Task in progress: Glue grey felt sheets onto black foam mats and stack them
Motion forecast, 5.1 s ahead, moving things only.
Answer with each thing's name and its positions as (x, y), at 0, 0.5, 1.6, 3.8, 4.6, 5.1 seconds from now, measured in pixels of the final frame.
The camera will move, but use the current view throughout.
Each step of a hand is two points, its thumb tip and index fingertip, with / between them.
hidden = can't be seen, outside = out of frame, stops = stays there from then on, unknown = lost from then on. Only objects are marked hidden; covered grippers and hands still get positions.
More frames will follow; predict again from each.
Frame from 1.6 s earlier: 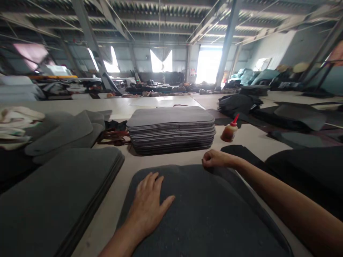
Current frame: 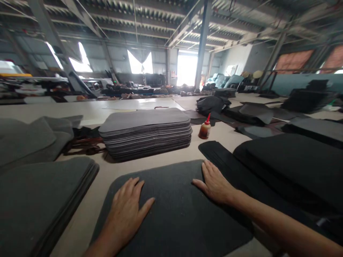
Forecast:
grey felt sheet with black backing: (171, 207) (171, 207) (171, 207) (174, 115) (153, 112) (150, 114)
left hand: (151, 197)/(143, 182) (150, 196)/(142, 182) (154, 196)/(144, 181) (55, 90)/(70, 103) (104, 126)/(112, 122) (107, 131)/(112, 125)
right hand: (192, 181)/(202, 164) (188, 190)/(196, 169) (199, 185)/(202, 169) (221, 75)/(208, 81) (189, 117)/(178, 116) (187, 123)/(176, 120)

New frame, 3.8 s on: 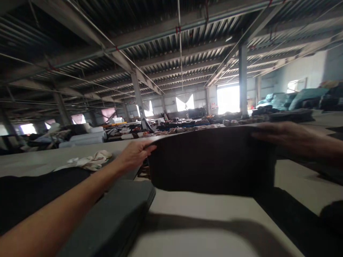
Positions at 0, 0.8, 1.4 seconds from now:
grey felt sheet with black backing: (210, 161) (195, 151) (192, 152)
left hand: (156, 148)/(157, 150) (163, 158)/(167, 156) (164, 163)/(167, 158)
right hand: (249, 128)/(242, 127) (231, 154)/(219, 152) (229, 160)/(217, 156)

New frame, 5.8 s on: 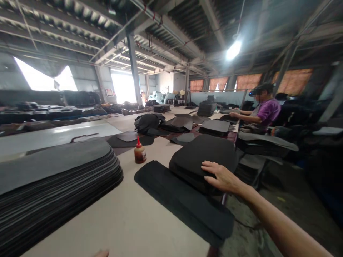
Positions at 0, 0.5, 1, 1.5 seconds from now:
black foam mat: (206, 153) (208, 150) (208, 149) (212, 133)
right hand: (206, 178)/(201, 168) (206, 168)/(200, 161) (218, 163)/(213, 158) (220, 136)/(217, 131)

